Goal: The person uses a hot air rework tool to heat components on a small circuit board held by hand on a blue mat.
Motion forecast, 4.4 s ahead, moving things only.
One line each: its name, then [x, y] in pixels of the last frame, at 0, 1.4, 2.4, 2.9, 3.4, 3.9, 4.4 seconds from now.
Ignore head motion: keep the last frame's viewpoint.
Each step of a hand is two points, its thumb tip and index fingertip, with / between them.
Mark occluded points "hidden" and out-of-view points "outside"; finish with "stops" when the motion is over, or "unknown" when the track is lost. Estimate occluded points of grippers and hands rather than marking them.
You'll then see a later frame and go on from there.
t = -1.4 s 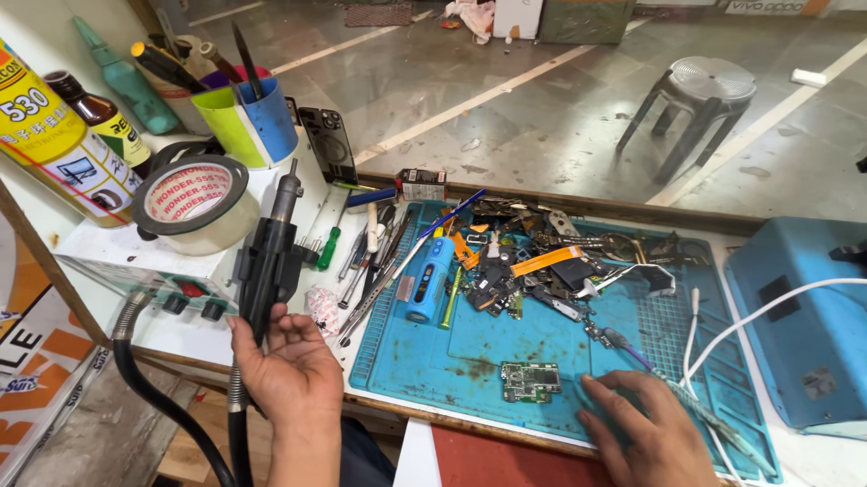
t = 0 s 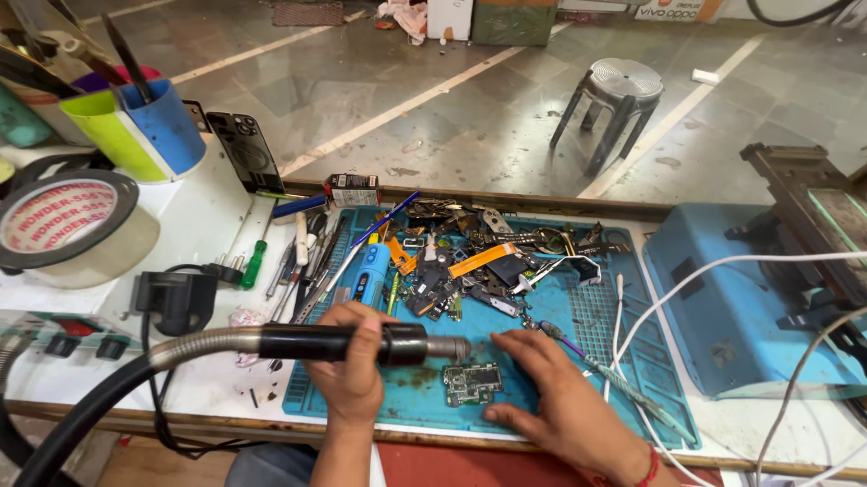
black hot air gun with hose: [355, 344] [384, 377] [391, 382] [378, 377] [396, 383] stops
left hand: [373, 320]/[370, 336] [407, 365]/[412, 352] [417, 365]/[414, 360] [409, 357]/[407, 349] [422, 365]/[418, 353] [419, 369]/[415, 356] [423, 367]/[420, 360]
right hand: [485, 416]/[493, 334] [513, 395]/[505, 356] [512, 393]/[505, 360] [508, 387]/[502, 354] [512, 386]/[506, 351] [511, 399]/[506, 363] [512, 395]/[505, 356]

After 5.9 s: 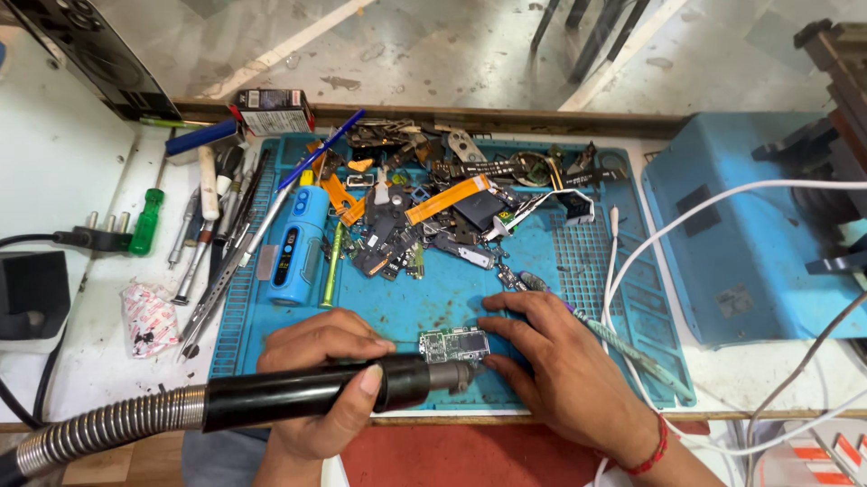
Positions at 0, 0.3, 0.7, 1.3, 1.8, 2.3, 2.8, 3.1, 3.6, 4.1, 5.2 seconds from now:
black hot air gun with hose: [329, 388] [319, 375] [324, 389] [333, 375] [322, 377] [316, 371] [314, 382] [328, 391] [328, 376] [320, 383] [318, 390]
left hand: [377, 371]/[375, 352] [363, 345]/[362, 334] [369, 369]/[370, 349] [378, 347]/[370, 332] [365, 346]/[361, 331] [359, 342]/[358, 328] [360, 355]/[360, 342] [373, 370]/[374, 347] [370, 346]/[366, 331] [363, 358]/[365, 340] [368, 370]/[370, 345]

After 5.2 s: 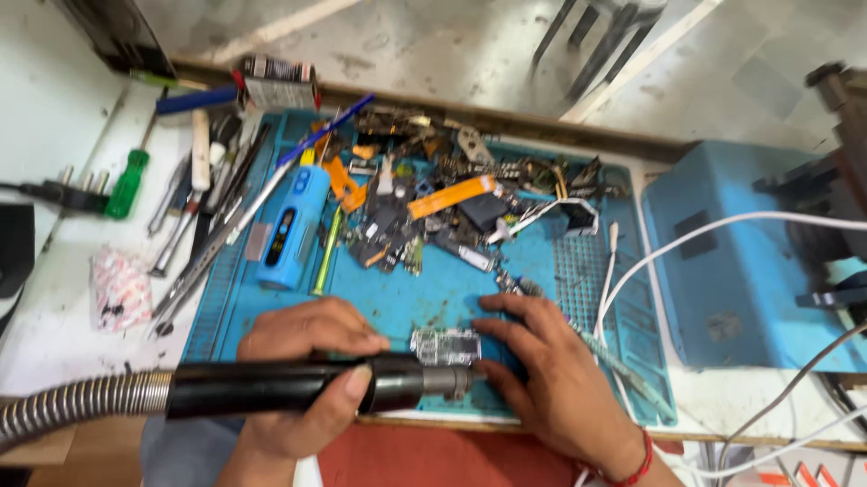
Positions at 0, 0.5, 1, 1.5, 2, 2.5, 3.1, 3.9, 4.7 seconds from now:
black hot air gun with hose: [312, 386] [324, 380] [327, 368] [318, 379] [325, 383] [322, 370] [330, 386] [318, 363] [318, 372]
left hand: [366, 368]/[368, 344] [376, 362]/[374, 341] [374, 342]/[368, 329] [371, 373]/[377, 357] [370, 371]/[372, 356] [370, 344]/[365, 329] [379, 368]/[379, 350] [363, 329]/[360, 322] [365, 355]/[365, 343]

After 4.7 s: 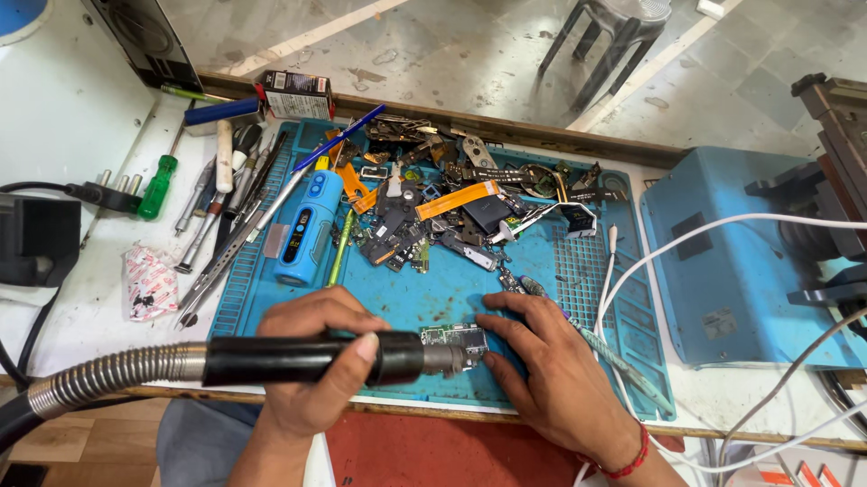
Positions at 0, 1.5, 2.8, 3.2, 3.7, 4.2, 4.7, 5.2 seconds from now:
black hot air gun with hose: [327, 358] [342, 371] [328, 362] [322, 359] [317, 352] [293, 390] [310, 418] [310, 415]
left hand: [371, 343]/[371, 333] [386, 357]/[386, 340] [374, 335]/[366, 326] [367, 336]/[365, 325] [359, 327]/[359, 324] [320, 363]/[330, 348] [319, 392]/[324, 376] [311, 398]/[315, 383]
right hand: [490, 359]/[481, 318] [488, 364]/[478, 323] [487, 362]/[477, 323] [489, 362]/[479, 321] [488, 364]/[480, 325] [483, 370]/[478, 332] [483, 382]/[480, 342] [482, 380]/[479, 341]

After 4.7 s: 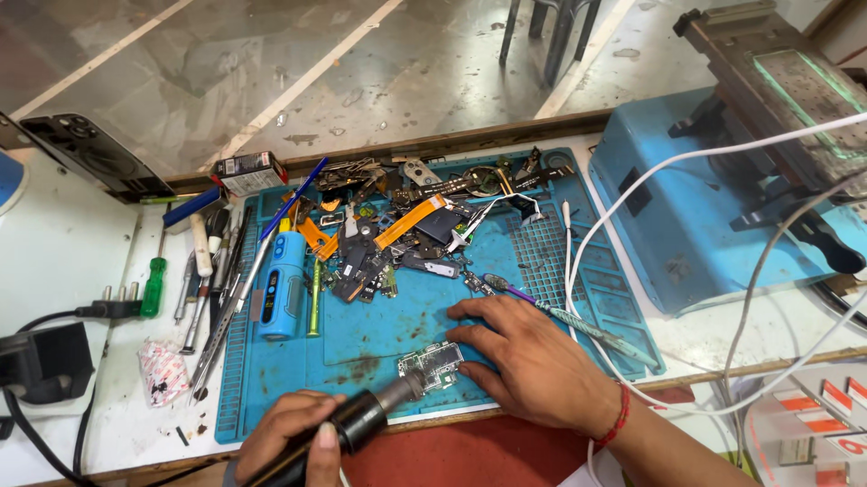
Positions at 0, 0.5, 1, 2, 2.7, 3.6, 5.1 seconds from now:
black hot air gun with hose: [321, 445] [327, 442] [316, 422] [336, 425] [339, 441] [319, 442] [292, 429]
left hand: [324, 420]/[326, 404] [324, 427]/[325, 412] [307, 415]/[303, 401] [330, 413]/[327, 398] [344, 424]/[339, 409] [341, 426]/[340, 403] [321, 395]/[319, 380]

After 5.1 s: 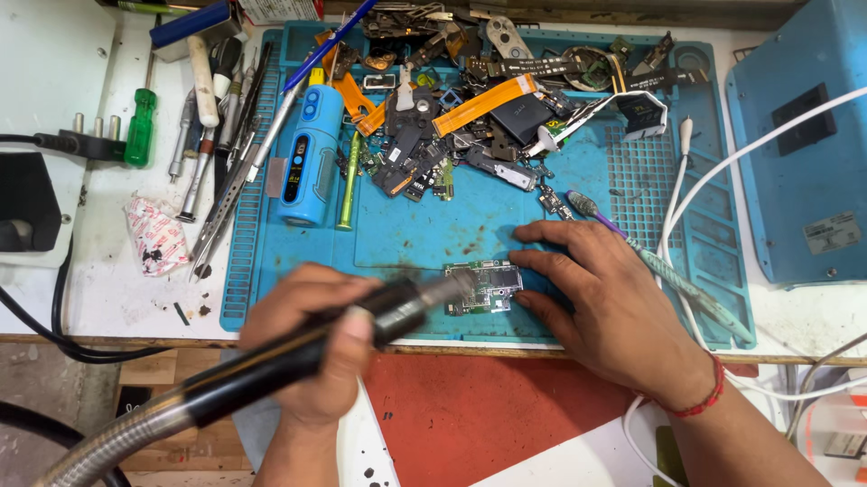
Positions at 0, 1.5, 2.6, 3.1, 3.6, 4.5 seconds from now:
black hot air gun with hose: [322, 345] [336, 351] [314, 341] [336, 340] [332, 339] [353, 357]
left hand: [362, 312]/[356, 289] [377, 323]/[369, 300] [343, 301]/[341, 284] [371, 308]/[364, 287] [372, 307]/[365, 286] [401, 337]/[393, 307]
right hand: [525, 300]/[515, 256] [518, 305]/[518, 242] [522, 297]/[529, 235] [526, 302]/[524, 246] stops

